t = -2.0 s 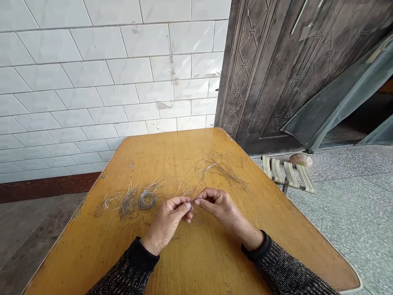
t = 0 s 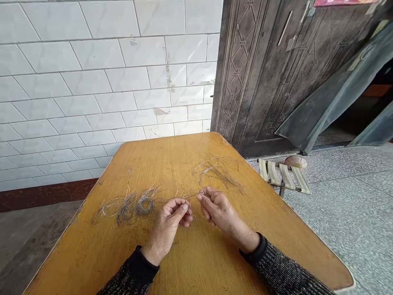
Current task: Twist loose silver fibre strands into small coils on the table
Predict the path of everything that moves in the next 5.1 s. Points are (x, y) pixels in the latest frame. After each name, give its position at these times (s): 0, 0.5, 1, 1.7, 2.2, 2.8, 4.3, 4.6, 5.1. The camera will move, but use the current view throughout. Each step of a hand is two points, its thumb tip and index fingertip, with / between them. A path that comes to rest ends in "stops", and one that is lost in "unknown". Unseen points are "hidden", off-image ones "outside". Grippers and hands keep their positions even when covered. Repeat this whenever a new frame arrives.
thin silver fibre strand: (193, 197) (195, 205) (193, 210) (195, 210) (194, 211) (192, 206) (188, 200) (189, 199) (193, 206)
left hand: (190, 205)/(190, 209) (193, 209)/(195, 215) (196, 213)/(195, 224) (189, 214)/(187, 213) (188, 214)/(187, 214) (192, 218)/(191, 222) (180, 198)/(185, 201) (188, 206)/(187, 203) (190, 211)/(192, 213)
right hand: (196, 194)/(199, 200) (193, 204)/(198, 210) (191, 210)/(197, 214) (199, 199)/(199, 208) (197, 201)/(196, 205) (201, 195)/(196, 201) (195, 201)/(196, 194) (193, 204)/(194, 198) (194, 203)/(193, 199)

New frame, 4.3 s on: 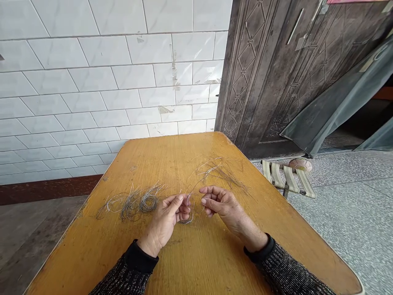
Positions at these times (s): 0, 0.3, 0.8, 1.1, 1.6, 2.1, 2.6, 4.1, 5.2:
thin silver fibre strand: (193, 198) (194, 198) (197, 204) (198, 204) (199, 204) (194, 198) (190, 205) hidden hidden
left hand: (185, 196)/(190, 199) (192, 205)/(191, 201) (194, 209)/(196, 212) (195, 209)/(195, 210) (194, 208)/(191, 209) (185, 200)/(183, 200) (185, 202)/(184, 197) (187, 203)/(190, 205) (187, 202)/(189, 205)
right hand: (200, 199)/(201, 193) (198, 202)/(198, 197) (199, 202)/(197, 197) (205, 193)/(202, 198) (209, 187)/(206, 195) (208, 187)/(206, 193) (195, 199)/(201, 210) (226, 174)/(226, 176) (219, 174)/(216, 175)

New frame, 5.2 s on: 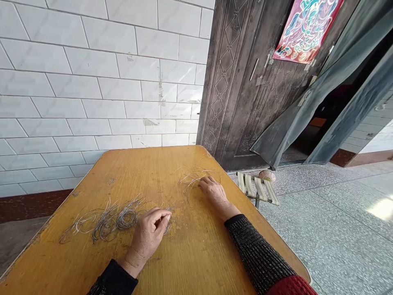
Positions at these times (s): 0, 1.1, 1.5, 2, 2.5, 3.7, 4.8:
thin silver fibre strand: (195, 181) (199, 184) (198, 182) (192, 186) (173, 223) (161, 191) (170, 211)
left hand: (168, 216)/(171, 219) (169, 216)/(172, 219) (169, 217)/(172, 219) (168, 212)/(170, 214) (168, 213)/(168, 215) (167, 212)/(165, 210) (167, 216)/(172, 209)
right hand: (200, 186)/(198, 187) (209, 182)/(209, 184) (210, 178)/(209, 183) (204, 180)/(202, 187) (188, 202)/(184, 199) (183, 202)/(176, 201) (181, 215)/(173, 215)

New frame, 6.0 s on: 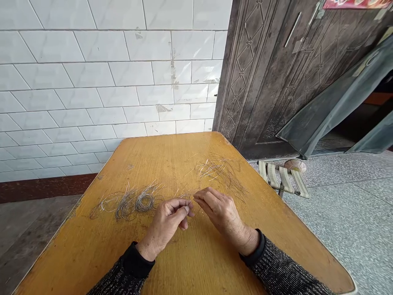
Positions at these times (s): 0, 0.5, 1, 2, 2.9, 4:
left hand: (190, 207)/(196, 210) (190, 206)/(193, 208) (192, 209)/(194, 213) (191, 208)/(195, 210) (190, 207)/(194, 215) (184, 202)/(186, 205)

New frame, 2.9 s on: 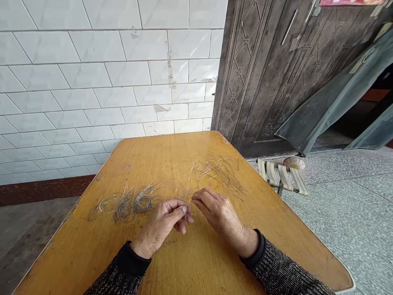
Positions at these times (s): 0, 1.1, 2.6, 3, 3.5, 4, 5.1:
left hand: (188, 206)/(192, 215) (181, 202)/(184, 205) (190, 212)/(193, 223) (189, 210)/(192, 220) (187, 207)/(191, 218) (186, 204)/(189, 213) (182, 198)/(188, 202)
right hand: (195, 199)/(193, 204) (190, 200)/(185, 203) (201, 191)/(204, 189) (204, 188)/(206, 188) (207, 187)/(208, 189) (208, 183)/(207, 181) (193, 198)/(196, 198)

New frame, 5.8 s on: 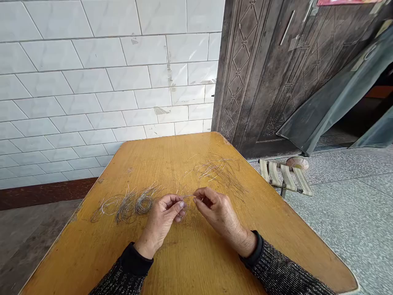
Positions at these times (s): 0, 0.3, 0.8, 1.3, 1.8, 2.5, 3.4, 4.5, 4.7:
thin silver fibre strand: (189, 195) (189, 195) (188, 195) (192, 204) (193, 208) (190, 197) (182, 200) stops
left hand: (186, 202)/(183, 204) (185, 202)/(184, 202) (185, 202)/(184, 207) (190, 208)/(188, 212) (192, 212)/(190, 219) (185, 202)/(186, 204) (181, 200)/(178, 202) (180, 200)/(178, 202) (179, 199)/(178, 197)
right hand: (197, 199)/(194, 199) (197, 199)/(194, 198) (196, 199)/(193, 198) (191, 203)/(191, 207) (192, 205)/(192, 211) (194, 198)/(196, 204) (184, 207)/(186, 212) (188, 199)/(193, 211) (186, 201)/(192, 214)

